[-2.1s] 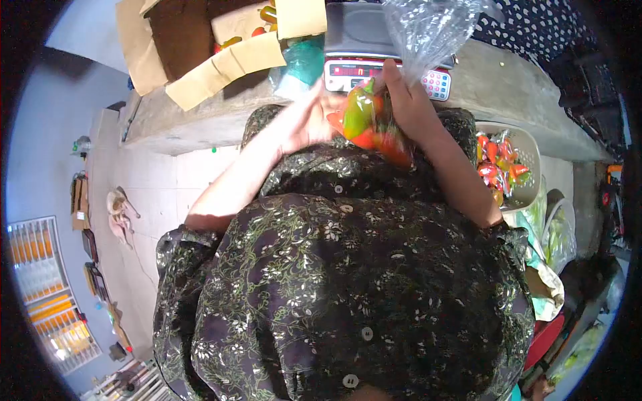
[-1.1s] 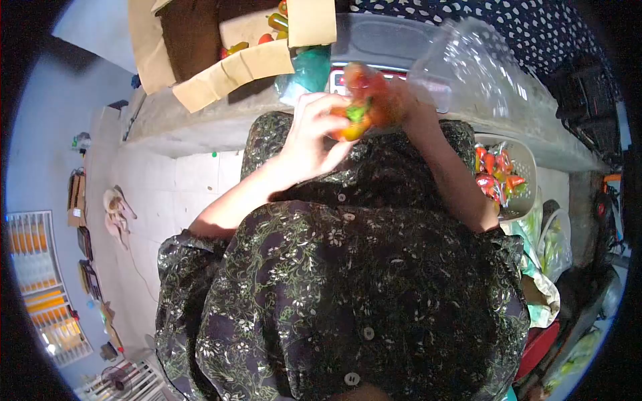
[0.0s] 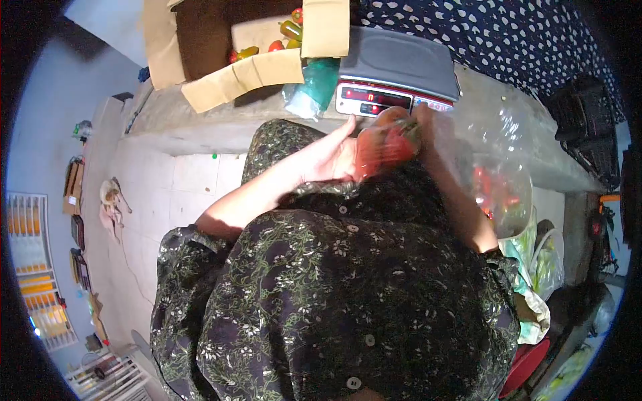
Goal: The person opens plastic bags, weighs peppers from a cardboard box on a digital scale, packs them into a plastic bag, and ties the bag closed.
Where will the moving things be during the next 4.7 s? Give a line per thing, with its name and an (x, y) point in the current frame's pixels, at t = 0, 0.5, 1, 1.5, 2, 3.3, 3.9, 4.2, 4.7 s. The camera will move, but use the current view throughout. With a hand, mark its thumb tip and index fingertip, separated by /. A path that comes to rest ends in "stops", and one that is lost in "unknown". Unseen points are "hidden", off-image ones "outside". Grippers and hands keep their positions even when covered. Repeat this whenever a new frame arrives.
clear plastic bag of peppers: (387, 143) (388, 145) (404, 141) (377, 187) (373, 192) (327, 159) (266, 144) (340, 103) (275, 136)
left hand: (353, 117)/(383, 146) (343, 111)/(359, 110) (370, 174)/(380, 163) (328, 74)/(321, 95) (238, 9)/(244, 5) (330, 133)/(322, 144) (298, 104)/(296, 93) (327, 114)/(316, 126) (305, 106)/(303, 97)
right hand: (412, 105)/(409, 117) (391, 120)/(394, 112) (437, 92)/(412, 110) (359, 144)/(365, 168) (359, 149)/(364, 174) (351, 139)/(347, 125) (331, 143)/(307, 89) (349, 125)/(333, 102) (355, 148)/(319, 97)

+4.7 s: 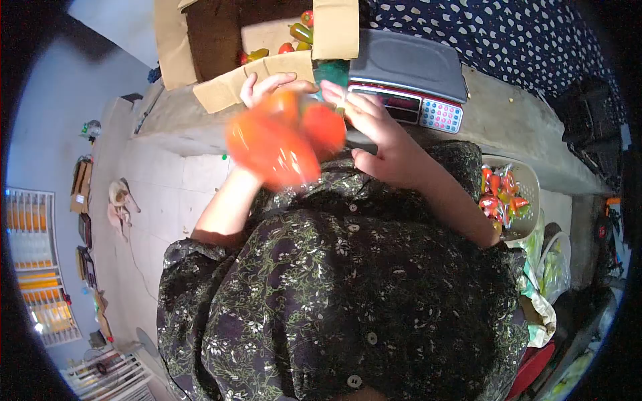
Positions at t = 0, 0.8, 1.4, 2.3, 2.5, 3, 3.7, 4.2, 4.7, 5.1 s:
clear plastic bag of peppers: (285, 136) (285, 135) (312, 91) (332, 141) (346, 144) (295, 110) (330, 135) (319, 171) (413, 96) (408, 67)
left hand: (314, 107)/(312, 98) (316, 121)/(323, 118) (310, 102)/(321, 109) (331, 119)/(327, 134) (345, 131)/(333, 140) (329, 127)/(330, 119) (320, 108)/(322, 111) (314, 111)/(312, 113) (403, 65)/(395, 65) (406, 38)/(399, 33)
right hand: (364, 148)/(328, 97) (341, 158)/(318, 108) (331, 137)/(330, 85) (341, 138)/(343, 126) (342, 135)/(349, 126) (344, 127)/(320, 115) (335, 117)/(331, 97) (359, 91)/(305, 102) (419, 91)/(409, 69) (410, 73)/(412, 48)

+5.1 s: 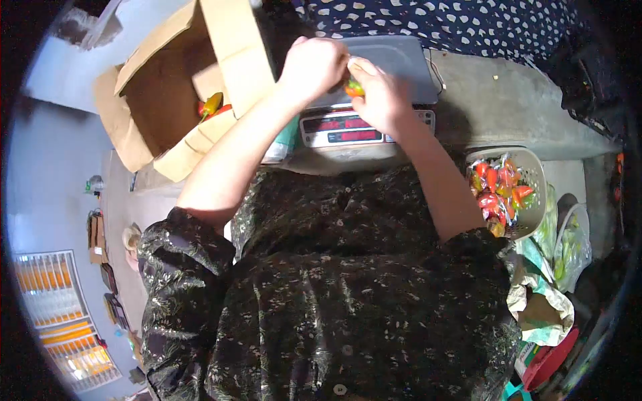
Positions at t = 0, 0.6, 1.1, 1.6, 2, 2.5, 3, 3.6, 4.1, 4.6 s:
clear plastic bag of peppers: (354, 88) (354, 89) (353, 92) (349, 92) (346, 90) (345, 93) (357, 98) (360, 126) (350, 130) (446, 121)
left hand: (344, 59)/(338, 55) (362, 68)/(360, 59) (361, 71)/(361, 62) (353, 72)/(352, 69) (353, 76)/(351, 69) (340, 72)/(345, 71) (357, 77)/(355, 74) (354, 69)/(359, 72) (339, 61)/(343, 60) (338, 97)/(335, 76)
right hand: (357, 94)/(354, 68) (362, 101)/(366, 85) (359, 107)/(364, 86) (357, 101)/(359, 81) (359, 101)/(355, 86) (358, 102)/(348, 78) (366, 91)/(356, 69) (352, 99)/(343, 105) (349, 99)/(338, 107) (458, 103)/(454, 102)

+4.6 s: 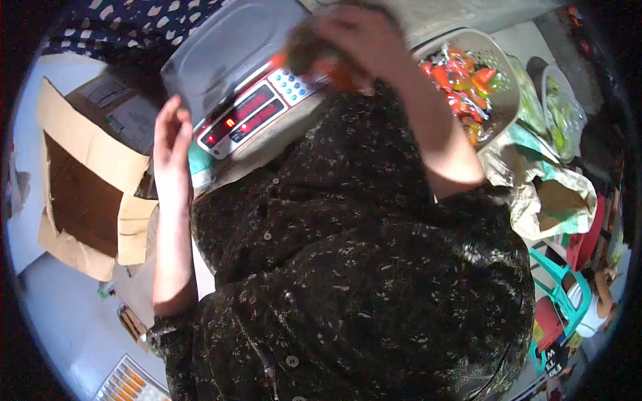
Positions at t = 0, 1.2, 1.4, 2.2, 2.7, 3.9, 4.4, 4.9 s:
empty clear plastic bag: hidden (213, 165) (213, 168) (202, 201) (208, 193) (215, 136) (239, 140) (231, 139)
left hand: (185, 123)/(176, 100) (210, 180)/(207, 165) (214, 178)/(202, 165) (197, 190)/(192, 200) (200, 195)/(210, 187) (234, 181)/(213, 157) (235, 190)/(236, 184) (188, 176)/(192, 177)
right hand: (318, 28)/(318, 28) (327, 114)/(318, 104) (330, 110)/(325, 101) (240, 183)/(230, 159) (213, 187)/(219, 183) (199, 132)/(202, 135) (235, 115)/(237, 114) (299, 64)/(291, 69)

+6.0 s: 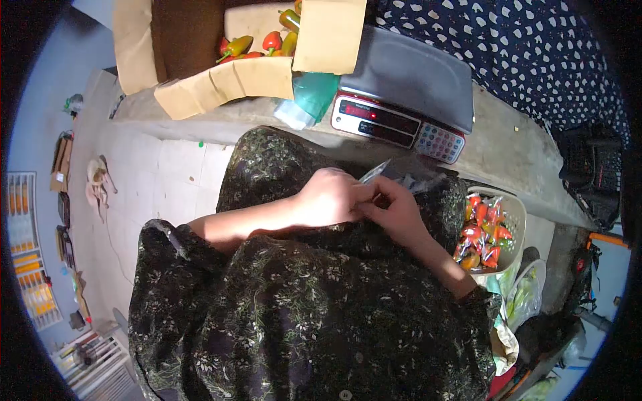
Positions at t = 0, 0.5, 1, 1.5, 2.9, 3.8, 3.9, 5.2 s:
empty clear plastic bag: (393, 174) (390, 166) (365, 162) (373, 181) (341, 164) (341, 165) (342, 165) (347, 158)
left hand: (351, 210)/(360, 196) (369, 195)/(355, 191) (344, 137)/(347, 148) (359, 166)/(368, 171) (274, 2)/(273, 7) (285, 47)/(281, 38) (285, 46)/(281, 37) (440, 80)/(453, 43)
right hand: (356, 207)/(361, 198) (394, 187)/(401, 189) (384, 181)/(381, 176) (385, 180)/(390, 188) (368, 179)/(360, 173) (365, 183)/(357, 176) (366, 183)/(358, 175) (367, 176)/(360, 168)

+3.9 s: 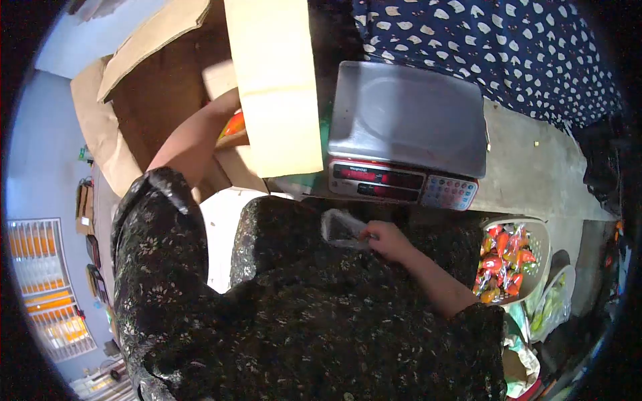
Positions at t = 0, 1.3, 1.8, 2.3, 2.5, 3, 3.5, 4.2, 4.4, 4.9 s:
empty clear plastic bag: (344, 229) (346, 228) (341, 236) (346, 233) (346, 233) (348, 231) (350, 233) (359, 226) (362, 226) (382, 207)
pointed orange-red pepper: hidden hidden hidden hidden hidden hidden (438, 109) (420, 98) stops
left hand: (265, 112)/(262, 96) (438, 138)/(449, 86) (205, 58)/(216, 57) (278, 93)/(273, 85) (281, 90)/(277, 84) (267, 51)/(269, 50) (441, 124)/(438, 101) (411, 195)/(421, 185) (360, 223)/(366, 213) (358, 221)/(373, 188)
right hand: (369, 245)/(361, 237) (369, 242)/(361, 234) (361, 251)/(355, 243) (368, 248)/(359, 238) (370, 248)/(358, 240) (367, 248)/(359, 238) (371, 248)/(363, 242) (376, 241)/(369, 235) (370, 234)/(364, 231) (400, 219)/(393, 208)

